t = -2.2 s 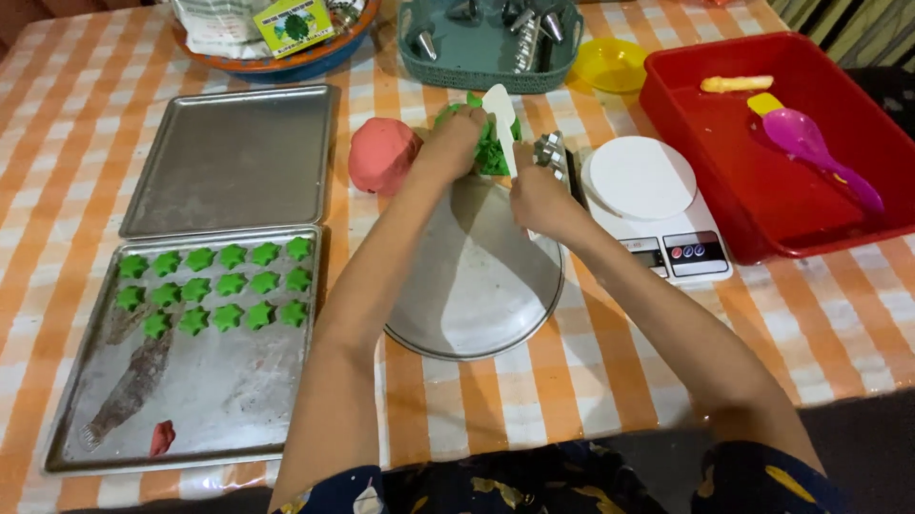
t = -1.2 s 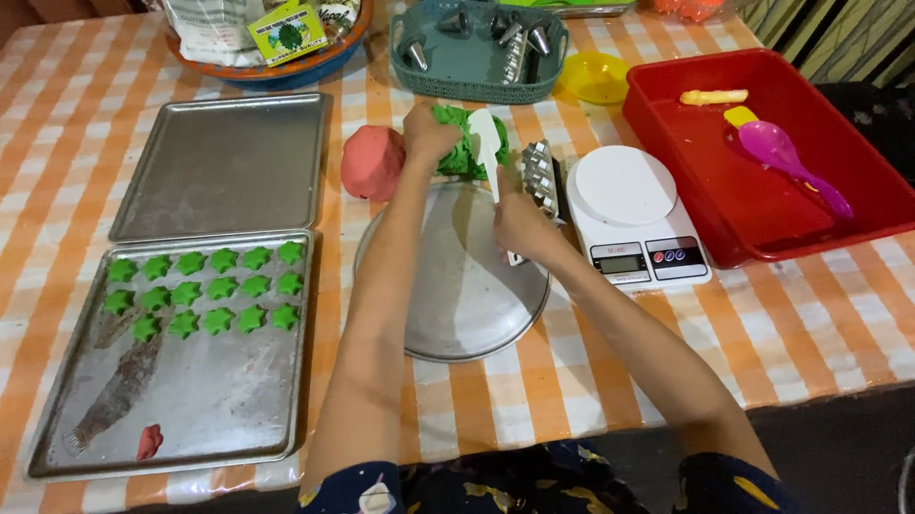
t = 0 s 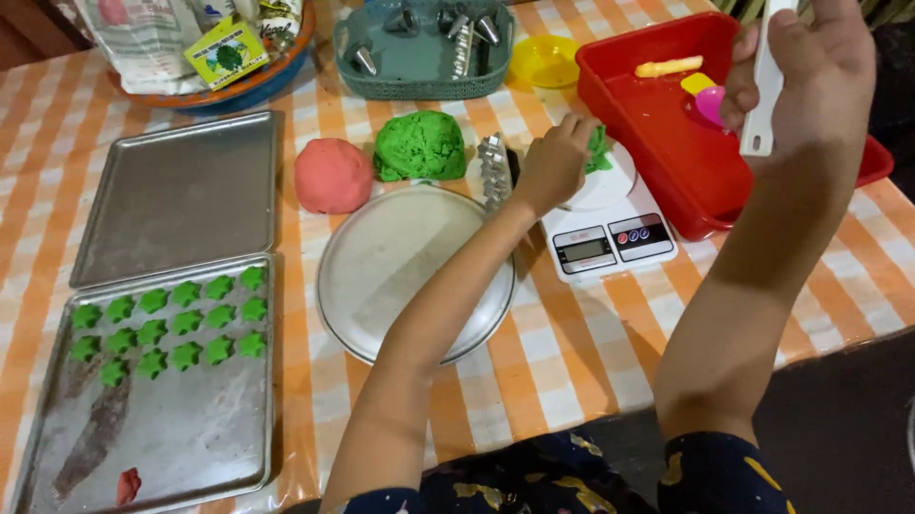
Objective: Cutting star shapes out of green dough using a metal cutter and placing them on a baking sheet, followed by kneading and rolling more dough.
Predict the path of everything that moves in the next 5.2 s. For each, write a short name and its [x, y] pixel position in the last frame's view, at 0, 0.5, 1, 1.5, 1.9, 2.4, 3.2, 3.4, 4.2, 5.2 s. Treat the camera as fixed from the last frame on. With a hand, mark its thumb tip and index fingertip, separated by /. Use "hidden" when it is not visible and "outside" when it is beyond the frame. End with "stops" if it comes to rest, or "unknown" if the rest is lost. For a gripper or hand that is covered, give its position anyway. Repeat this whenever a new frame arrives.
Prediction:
white spatula: [769, 64] [745, 60] [692, 173] stops
small portion of green dough: [593, 147] [607, 155] [599, 144] [590, 98] [563, 78] [593, 155] [575, 162] [552, 143] [403, 164] [376, 201]
left hand: [579, 156]/[601, 122] [604, 141]/[625, 106] [625, 181]/[602, 114] [600, 114]/[578, 77] [568, 88]/[541, 57] [593, 179]/[594, 132] [367, 97]/[399, 91] [394, 110]/[410, 95] [377, 103]/[393, 57] [313, 93]/[350, 106]
right hand: [782, 19]/outside [753, 118]/[759, 66] [642, 215]/[624, 211] [664, 255]/[624, 244] [667, 239]/[624, 228] [649, 241]/[623, 226] [561, 177]/[566, 138] [546, 167]/[532, 139] [414, 114]/[399, 111] [373, 131]/[340, 94]

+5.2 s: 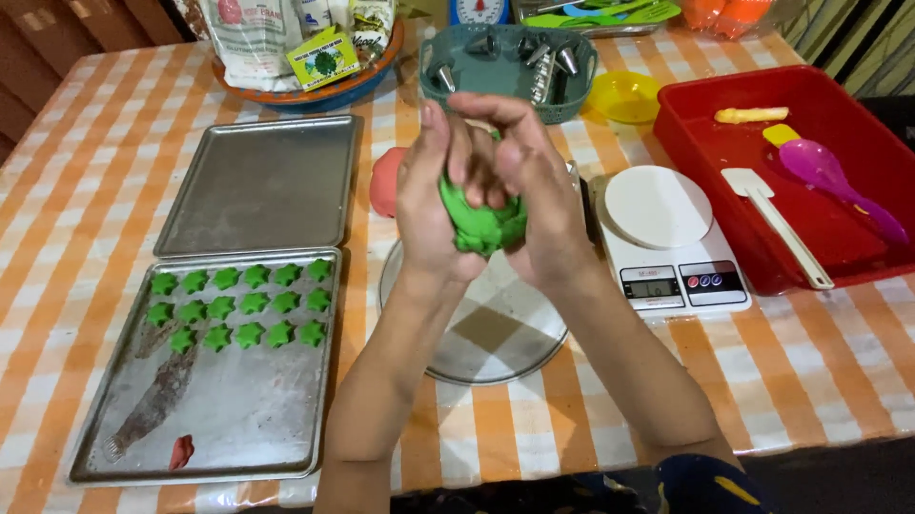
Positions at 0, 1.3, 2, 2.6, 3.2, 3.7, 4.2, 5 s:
small portion of green dough: [483, 211] [529, 194] [514, 184] [506, 220] [502, 191] [492, 176] [508, 230] [495, 238]
left hand: [440, 103]/[475, 119] [519, 140]/[537, 79] [535, 126]/[523, 173] [505, 146]/[511, 203] [550, 146]/[521, 171] [544, 135]/[520, 157] [507, 126]/[512, 177] [493, 116]/[545, 123]
right hand: [510, 146]/[461, 107] [546, 139]/[534, 192] [575, 115]/[542, 158] [510, 128]/[464, 131] [542, 132]/[496, 183] [546, 119]/[486, 143] [587, 162]/[518, 206] [525, 156]/[505, 211]

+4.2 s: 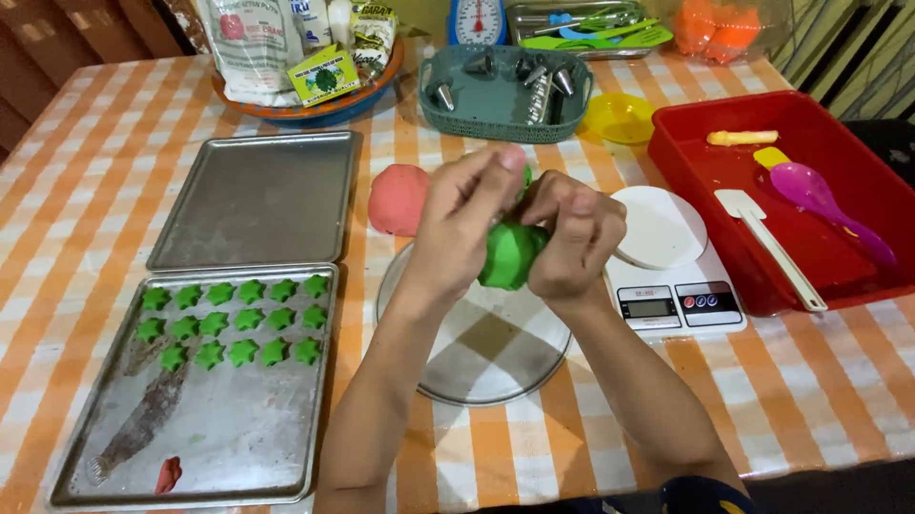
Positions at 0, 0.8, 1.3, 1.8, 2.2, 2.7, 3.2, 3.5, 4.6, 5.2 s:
small portion of green dough: [510, 254] [497, 262] [551, 223] [513, 242] [493, 280] [485, 279] [507, 207] [516, 217] [512, 236] [523, 199]
left hand: [512, 153]/[516, 202] [498, 143]/[547, 150] [607, 229]/[570, 143] [492, 152]/[533, 151] [509, 190]/[542, 116] [467, 155]/[514, 136] [504, 162]/[501, 124] [486, 155]/[483, 188] [512, 179]/[509, 188] [483, 148]/[504, 152]
right hand: [589, 189]/[520, 230] [529, 182]/[507, 235] [638, 151]/[551, 188] [541, 260]/[508, 230] [525, 178]/[515, 228] [501, 171]/[508, 231] [568, 157]/[512, 153] [586, 165]/[527, 186] [552, 134]/[522, 209] [589, 201]/[529, 180]

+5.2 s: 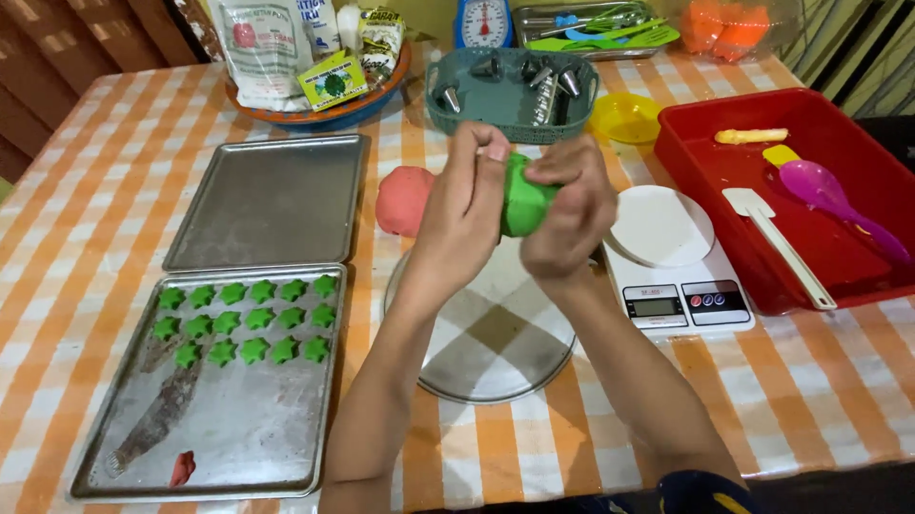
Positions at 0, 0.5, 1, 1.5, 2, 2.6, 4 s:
small portion of green dough: [525, 198] [510, 243] [509, 228] [511, 172] [508, 244] [523, 225] [513, 231]
left hand: [485, 148]/[506, 152] [461, 189]/[513, 93] [513, 182]/[505, 175] [459, 138]/[481, 145] [484, 149]/[511, 174] [529, 181]/[526, 172] [479, 145]/[517, 187]
right hand: [589, 200]/[530, 179] [515, 160]/[523, 219] [550, 151]/[534, 206] [515, 181]/[530, 144] [532, 151]/[522, 226] [590, 152]/[528, 203] [572, 138]/[530, 206]

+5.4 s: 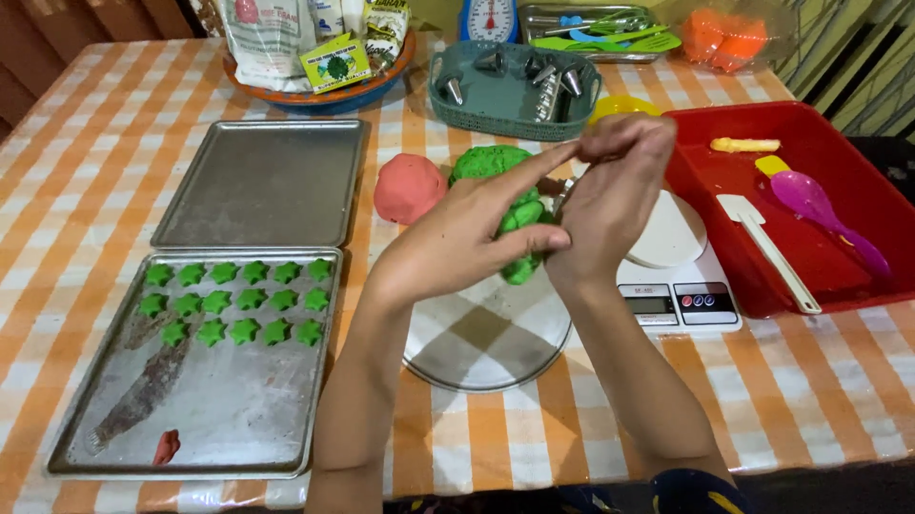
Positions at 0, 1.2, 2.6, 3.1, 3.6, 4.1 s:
small portion of green dough: [522, 236] [501, 237] [522, 211] [530, 241] [477, 226] [536, 199]
left hand: [570, 242]/[575, 142] [432, 113]/[468, 63] [506, 128]/[549, 174] [527, 151]/[582, 159] [409, 123]/[439, 43] [576, 189]/[556, 154]
right hand: [660, 141]/[614, 151] [535, 183]/[485, 209] [509, 261]/[525, 202] [538, 154]/[534, 225] [482, 168]/[484, 201] [629, 161]/[579, 130]

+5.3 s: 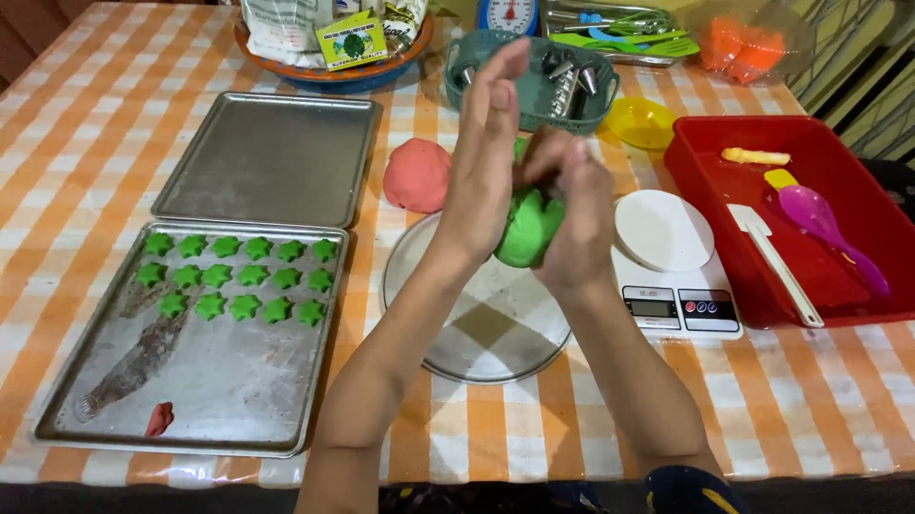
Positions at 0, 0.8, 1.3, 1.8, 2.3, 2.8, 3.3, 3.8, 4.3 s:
small portion of green dough: [528, 228] [550, 180] [566, 215] [510, 210] [548, 215] [552, 200] [524, 186] [516, 172] [572, 181]
left hand: [501, 97]/[526, 43] [545, 118]/[567, 125] [538, 118]/[566, 157] [495, 90]/[494, 65] [550, 118]/[576, 118] [603, 182]/[610, 148] [524, 104]/[552, 115] [489, 110]/[497, 47] [627, 202]/[612, 96]
right hand: [581, 145]/[527, 190] [574, 182]/[564, 156] [650, 102]/[586, 184] [534, 134]/[475, 129] [594, 122]/[570, 166] [702, 133]/[657, 128] [646, 111]/[594, 111] [535, 173]/[492, 128] [629, 103]/[583, 97]

